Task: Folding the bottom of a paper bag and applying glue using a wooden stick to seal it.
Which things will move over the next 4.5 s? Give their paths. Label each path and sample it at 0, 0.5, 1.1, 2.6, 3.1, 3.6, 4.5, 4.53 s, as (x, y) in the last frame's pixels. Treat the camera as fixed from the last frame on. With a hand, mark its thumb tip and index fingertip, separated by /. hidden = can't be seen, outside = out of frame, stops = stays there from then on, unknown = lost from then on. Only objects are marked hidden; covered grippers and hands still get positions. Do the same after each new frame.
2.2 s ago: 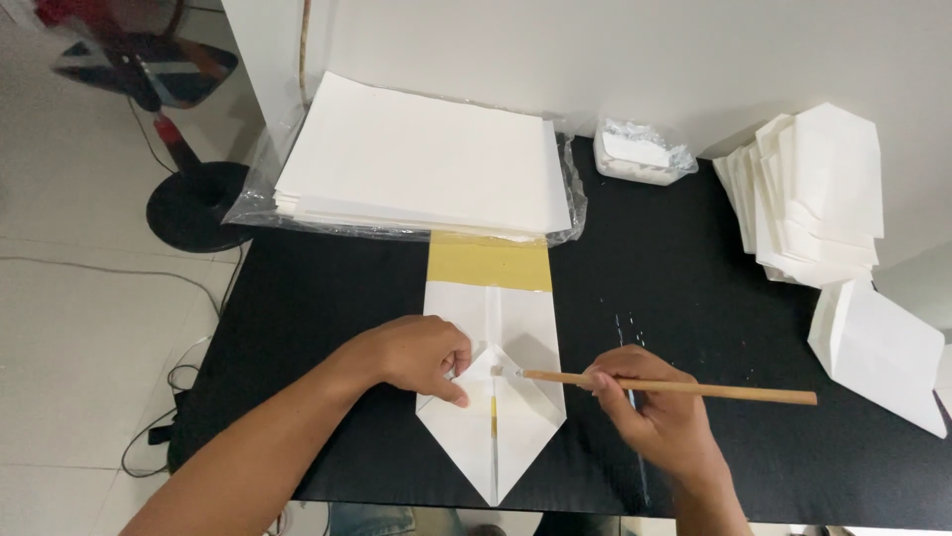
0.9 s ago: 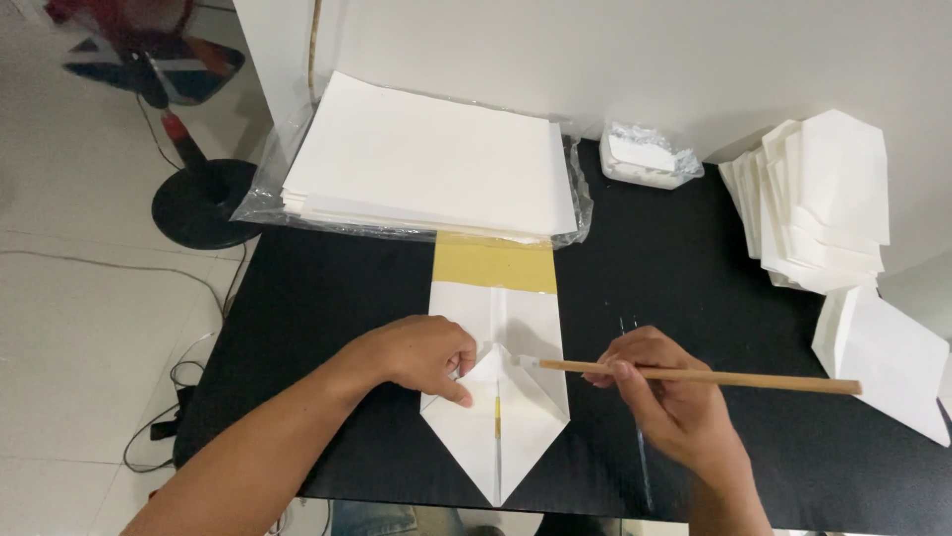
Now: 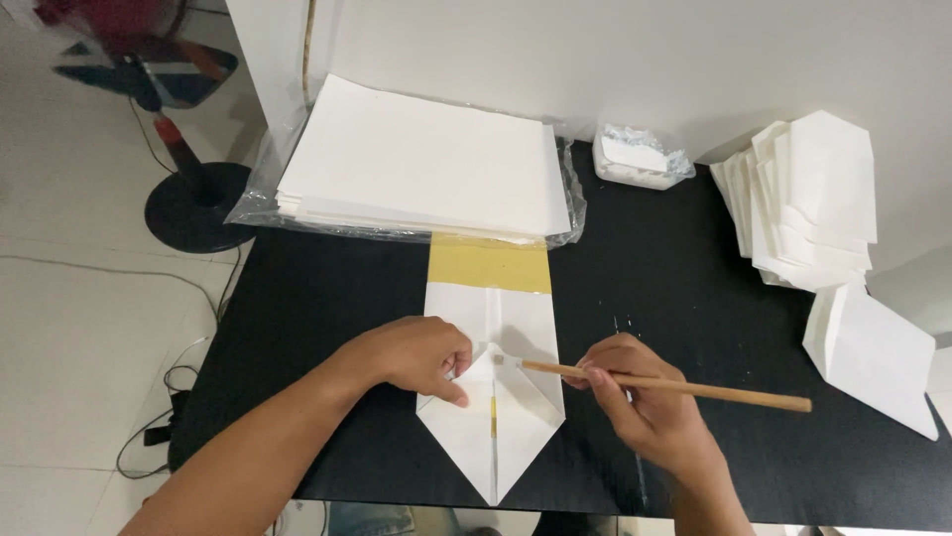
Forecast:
wooden glue stick: (657, 384) (672, 395) (644, 396) (677, 393) (687, 384) (663, 372) (648, 315) (654, 315)
right hand: (590, 371)/(578, 377) (602, 382)/(593, 387) (575, 387)/(561, 395) (615, 381)/(603, 394) (626, 376)/(610, 378) (604, 375)/(589, 380) (595, 323)/(581, 322) (601, 322)/(587, 322)

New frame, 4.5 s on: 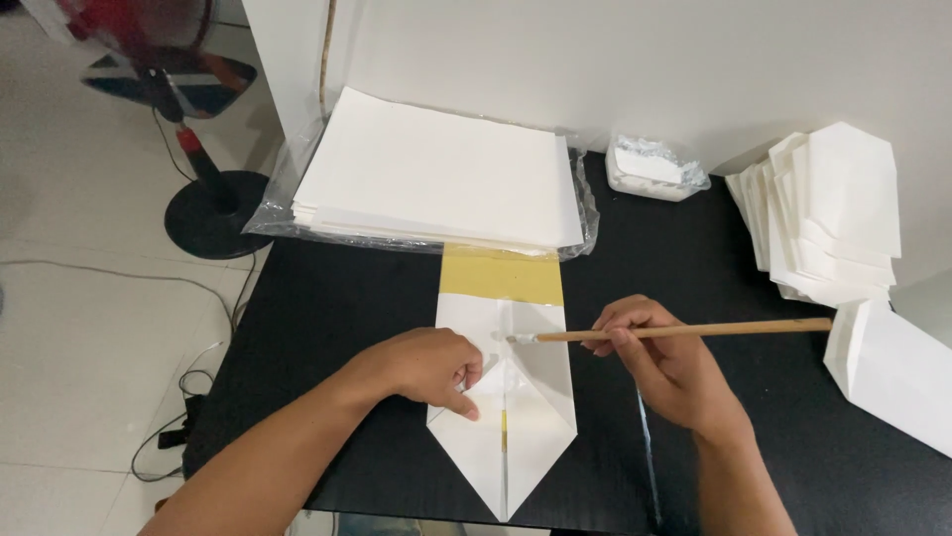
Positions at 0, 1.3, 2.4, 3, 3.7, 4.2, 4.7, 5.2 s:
wooden glue stick: (669, 331) (685, 386) (715, 385) (717, 191) (692, 194) (692, 194) (700, 195) (663, 207)
right hand: (615, 337)/(600, 336) (633, 379)/(620, 375) (654, 373)/(646, 377) (700, 179)/(702, 175) (666, 196)/(692, 181) (677, 228)/(713, 208) (721, 211)/(724, 208) (664, 260)/(670, 268)

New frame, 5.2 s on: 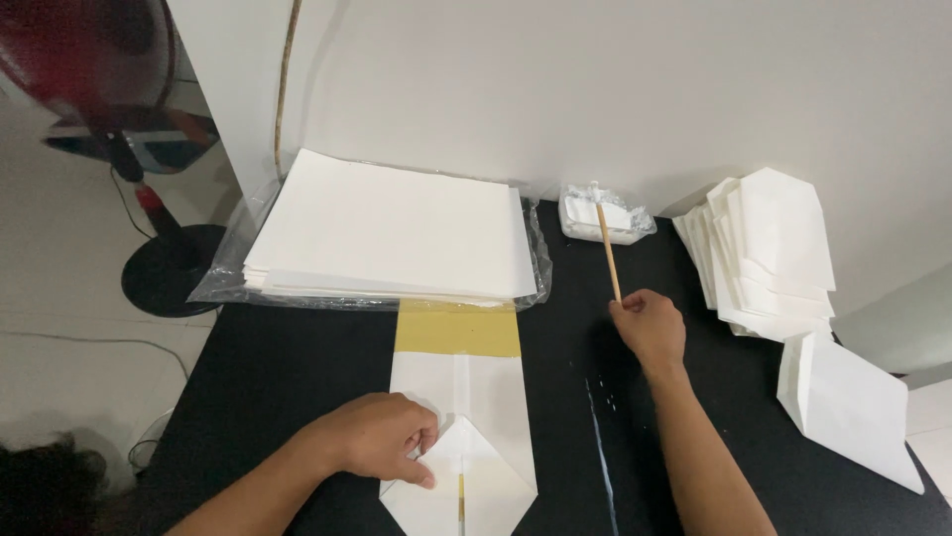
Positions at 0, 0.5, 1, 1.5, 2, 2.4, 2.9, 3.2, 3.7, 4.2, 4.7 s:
left hand: (427, 487)/(417, 455) (426, 486)/(418, 454) (426, 486)/(416, 455) (426, 486)/(419, 453) (431, 487)/(427, 448) (440, 516)/(452, 460) outside/(461, 479) outside/(453, 486) outside outside outside
right hand: (613, 305)/(620, 312) (597, 295)/(612, 304) (588, 281)/(623, 279) (488, 479)/(488, 436) (486, 479)/(474, 439) (494, 496)/(464, 478) (494, 509)/(473, 481) (495, 508)/(473, 480) outside/(474, 533) outside outside

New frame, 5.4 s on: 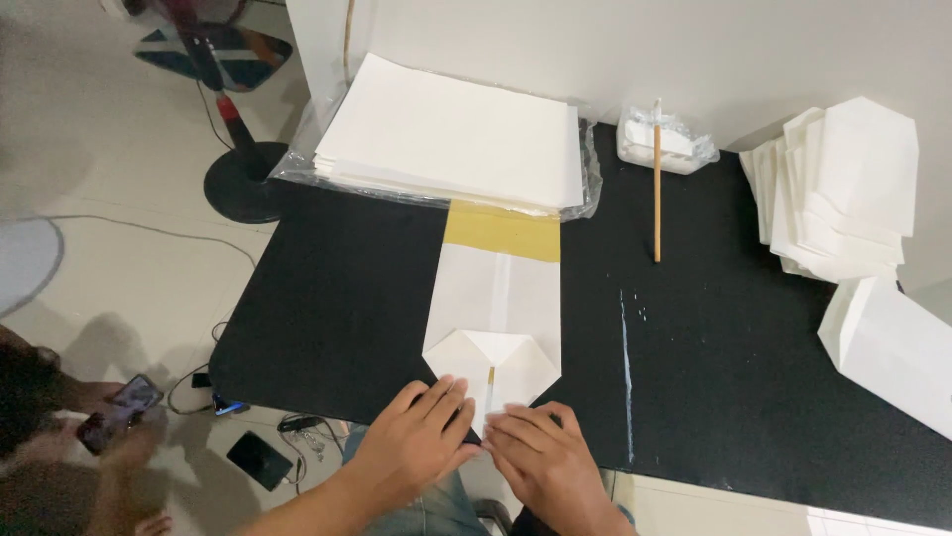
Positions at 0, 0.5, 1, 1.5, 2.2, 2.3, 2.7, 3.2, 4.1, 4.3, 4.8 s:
wooden glue stick: (657, 182) (657, 182) (657, 182) (657, 182) (657, 182) (657, 182) (657, 182) (722, 169) (757, 143) (810, 156) (691, 249)
left hand: (480, 452)/(474, 409) (470, 403)/(472, 404) (471, 397)/(477, 394) (487, 377)/(469, 380) (479, 395)/(471, 389) (477, 399)/(474, 400) (473, 403)/(467, 401) (477, 410)/(470, 404) (475, 410)/(468, 406) (471, 414)/(470, 406) (477, 406)/(472, 406)
right hand: (488, 446)/(484, 434) (493, 423)/(503, 401) (516, 414)/(513, 398) (510, 389)/(529, 364) (547, 359)/(548, 348) (648, 298)/(647, 282) (665, 203)/(656, 157) (720, 153)/(714, 148) (739, 129)/(741, 126) (802, 141)/(782, 146) (675, 240)/(656, 260)

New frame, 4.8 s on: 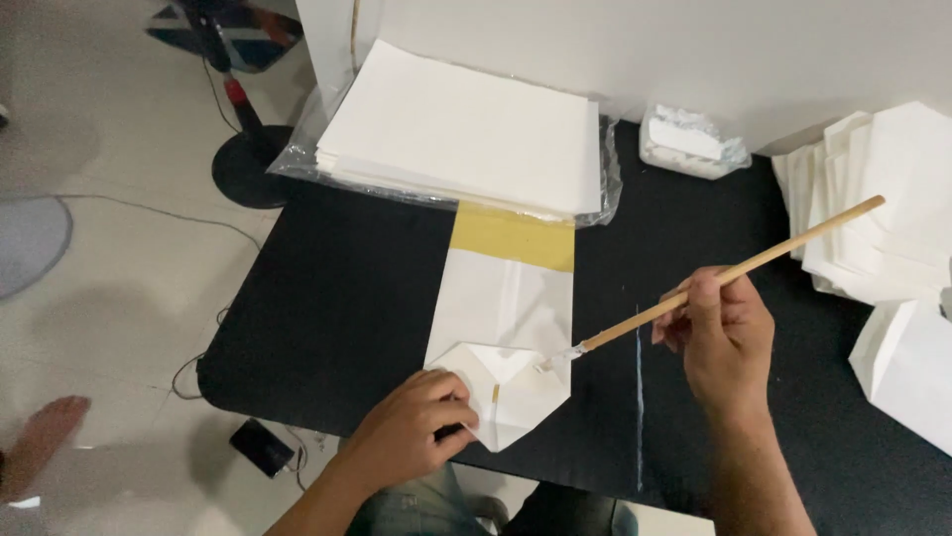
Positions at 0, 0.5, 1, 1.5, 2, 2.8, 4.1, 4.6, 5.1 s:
wooden glue stick: (717, 280) (655, 334) (624, 349) (630, 379) (658, 365) (659, 374) (666, 367) (656, 391) (681, 364)
left hand: (476, 434)/(471, 433) (482, 444)/(474, 424) (483, 447)/(467, 417) (484, 448)/(488, 407) (484, 444)/(489, 394) (482, 444)/(488, 392) (485, 448)/(488, 394) (483, 448)/(486, 394) (483, 447)/(479, 389)
right hand: (701, 273)/(677, 292) (605, 355)/(600, 354) (569, 375)/(569, 367) (566, 405)/(562, 401) (591, 382)/(590, 384) (609, 390)/(597, 399) (608, 374)/(603, 382) (599, 403)/(589, 408) (638, 372)/(621, 377)

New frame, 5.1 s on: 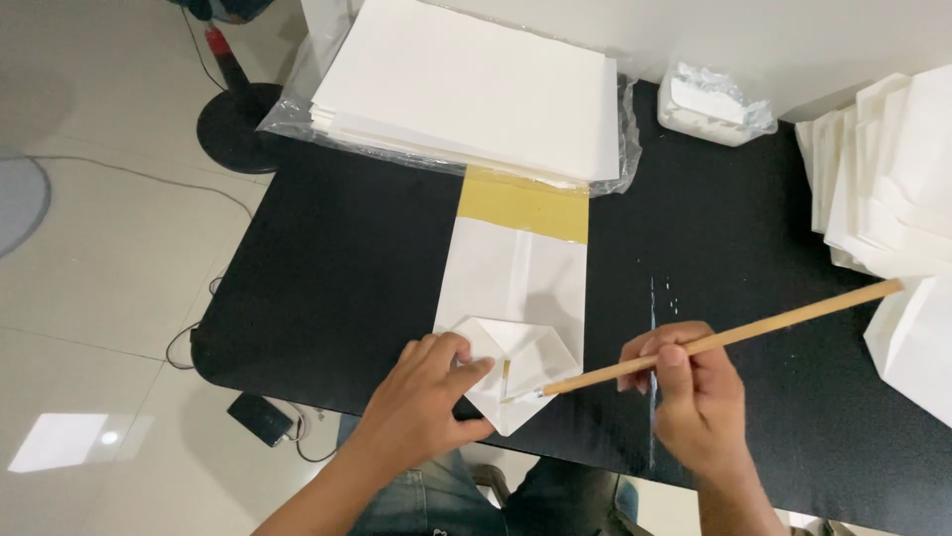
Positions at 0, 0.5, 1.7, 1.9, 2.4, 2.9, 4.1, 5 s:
wooden glue stick: (708, 342) (640, 332) (724, 351) (682, 356) (661, 366) (676, 363) (662, 358) (668, 364)
left hand: (491, 423)/(488, 365) (493, 424)/(488, 365) (491, 425)/(486, 367) (494, 425)/(487, 366) (493, 428)/(487, 365) (494, 429)/(487, 366) (496, 432)/(488, 366) (504, 440)/(487, 369)
right hand: (663, 350)/(643, 355) (606, 340)/(587, 348) (664, 355)/(651, 368) (629, 352)/(627, 368) (612, 353)/(613, 373) (615, 361)/(612, 369) (607, 354)/(600, 364) (615, 357)/(606, 370)

